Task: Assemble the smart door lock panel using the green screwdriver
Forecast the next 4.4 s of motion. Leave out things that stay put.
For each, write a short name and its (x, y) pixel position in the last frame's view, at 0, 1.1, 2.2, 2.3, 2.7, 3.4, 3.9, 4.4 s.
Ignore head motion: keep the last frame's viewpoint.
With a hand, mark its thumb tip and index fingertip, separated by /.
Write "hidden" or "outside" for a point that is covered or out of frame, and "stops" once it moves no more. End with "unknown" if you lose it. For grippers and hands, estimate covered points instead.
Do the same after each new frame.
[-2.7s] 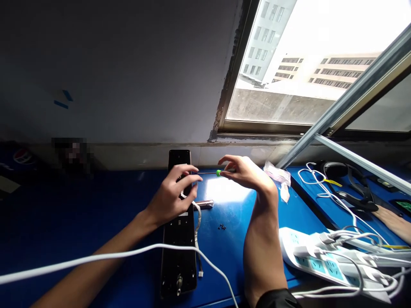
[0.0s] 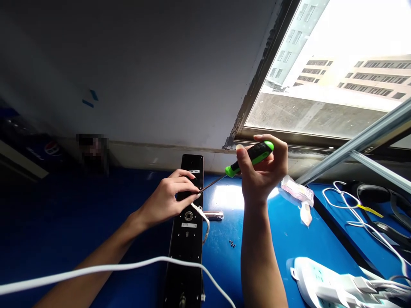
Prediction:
green and black screwdriver: (243, 164) (221, 159) (210, 163) (214, 165) (215, 163) (219, 165) (210, 166) (241, 178)
left hand: (198, 195)/(201, 196) (203, 186)/(205, 186) (202, 193)/(198, 169) (202, 193)/(199, 170) (202, 192)/(200, 172) (204, 192)/(202, 174) (204, 191)/(201, 173) (205, 206)/(209, 188)
right hand: (238, 148)/(256, 143) (214, 169)/(227, 139) (216, 164)/(213, 141) (213, 164)/(214, 146) (218, 164)/(217, 144) (215, 165)/(216, 148) (205, 168)/(204, 151) (231, 174)/(243, 149)

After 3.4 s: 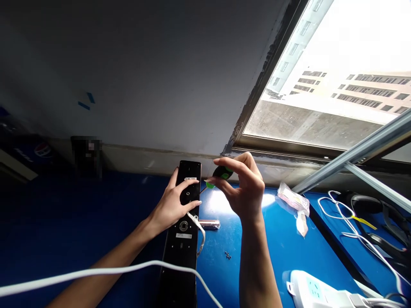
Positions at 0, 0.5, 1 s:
green and black screwdriver: (217, 177) (208, 178) (239, 192)
left hand: (200, 200)/(199, 181) (200, 200)/(198, 180) (201, 218)/(206, 198)
right hand: (213, 176)/(214, 159) (202, 179)/(203, 162) (229, 187)/(242, 162)

